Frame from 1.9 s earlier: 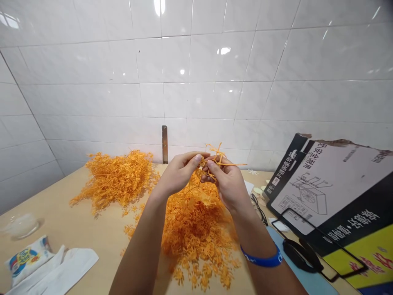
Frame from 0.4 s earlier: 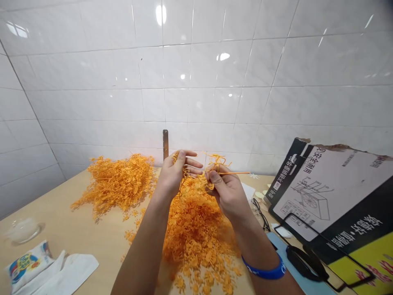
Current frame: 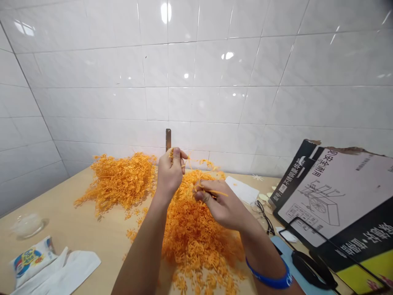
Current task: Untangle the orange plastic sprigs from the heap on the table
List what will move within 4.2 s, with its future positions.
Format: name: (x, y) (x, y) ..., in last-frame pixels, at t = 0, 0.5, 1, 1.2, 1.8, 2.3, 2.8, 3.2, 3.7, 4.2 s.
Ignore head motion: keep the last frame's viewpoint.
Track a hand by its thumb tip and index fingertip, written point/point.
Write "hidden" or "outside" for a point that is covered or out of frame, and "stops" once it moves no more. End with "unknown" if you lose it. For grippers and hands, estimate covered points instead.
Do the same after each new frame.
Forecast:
orange plastic sprig: (208, 184) (226, 178) (233, 163) (236, 164) (234, 162) (207, 183) (221, 171) (212, 173) (219, 172) (221, 178)
left hand: (181, 145)/(186, 160) (160, 151)/(161, 158) (195, 169)/(191, 164) (200, 169)/(204, 167) (204, 162)/(203, 173) (187, 151)/(191, 161) (176, 152)/(178, 162) (217, 180)/(213, 146) (219, 161)/(237, 164) (216, 157)/(235, 171)
right hand: (198, 188)/(204, 202) (220, 179)/(220, 194) (223, 161)/(220, 168) (222, 160)/(221, 167) (221, 160)/(219, 158) (193, 185)/(202, 198) (216, 168)/(215, 179) (207, 176)/(213, 189) (208, 176)/(207, 186) (209, 181)/(212, 191)

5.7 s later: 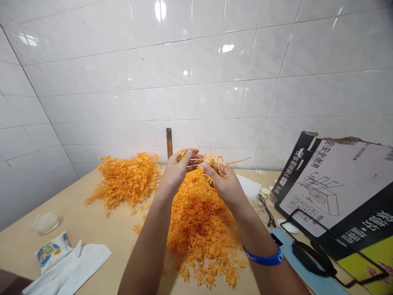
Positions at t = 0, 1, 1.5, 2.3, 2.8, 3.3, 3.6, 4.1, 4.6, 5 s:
orange plastic sprig: (214, 166) (215, 169) (213, 166) (223, 163) (222, 165) (224, 169) (225, 168) (214, 168) (218, 169) (233, 161)
left hand: (191, 149)/(196, 151) (190, 162)/(196, 158) (176, 146)/(180, 147) (194, 147)/(201, 154) (194, 148)/(199, 161) (199, 164)/(191, 153) (192, 150)/(195, 152) (205, 158)/(207, 164) (216, 170)/(215, 183) (197, 171)/(202, 167)
right hand: (203, 165)/(205, 176) (200, 171)/(201, 178) (200, 170)/(204, 184) (210, 162)/(210, 175) (211, 164)/(212, 180) (225, 155)/(205, 150) (227, 153)/(206, 145) (218, 156)/(203, 152) (222, 156)/(210, 160) (238, 152)/(223, 156)

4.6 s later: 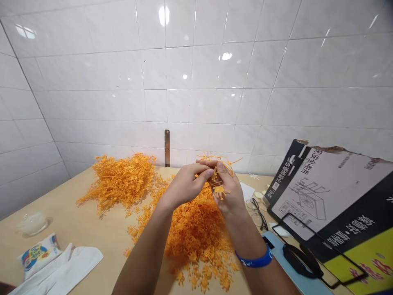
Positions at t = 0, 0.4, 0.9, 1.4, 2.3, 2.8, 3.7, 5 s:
orange plastic sprig: (217, 172) (231, 164) (233, 165) (232, 162) (262, 245) outside outside outside
left hand: (215, 172)/(214, 185) (196, 174)/(201, 170) (208, 169)/(216, 170) (217, 172)/(218, 174) (182, 174)/(184, 165) (182, 189)/(182, 186) (168, 251)/(161, 220) outside
right hand: (220, 159)/(209, 163) (236, 156)/(222, 159) (233, 156)/(219, 161) (222, 158)/(213, 164) (234, 241)/(226, 259) outside outside outside

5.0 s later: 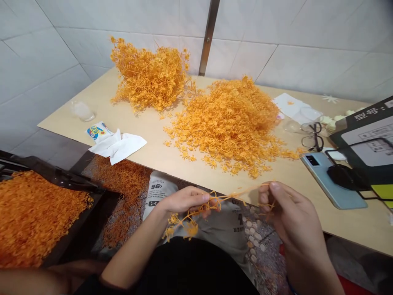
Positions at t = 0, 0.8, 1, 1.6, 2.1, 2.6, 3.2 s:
orange plastic sprig: (221, 202) (277, 212) (298, 237) (264, 226) (283, 216) (249, 185) (243, 201)
left hand: (211, 197)/(220, 211) (237, 196)/(234, 202) (287, 234)/(278, 226) (209, 134)/(209, 139) (227, 137)/(220, 114) (262, 144)/(259, 164) (194, 87)/(195, 102)
right hand: (270, 181)/(261, 191) (375, 211)/(384, 206) outside (302, 225)/(286, 245) (297, 184)/(274, 195) (251, 192)/(236, 207) (253, 205)/(240, 218)

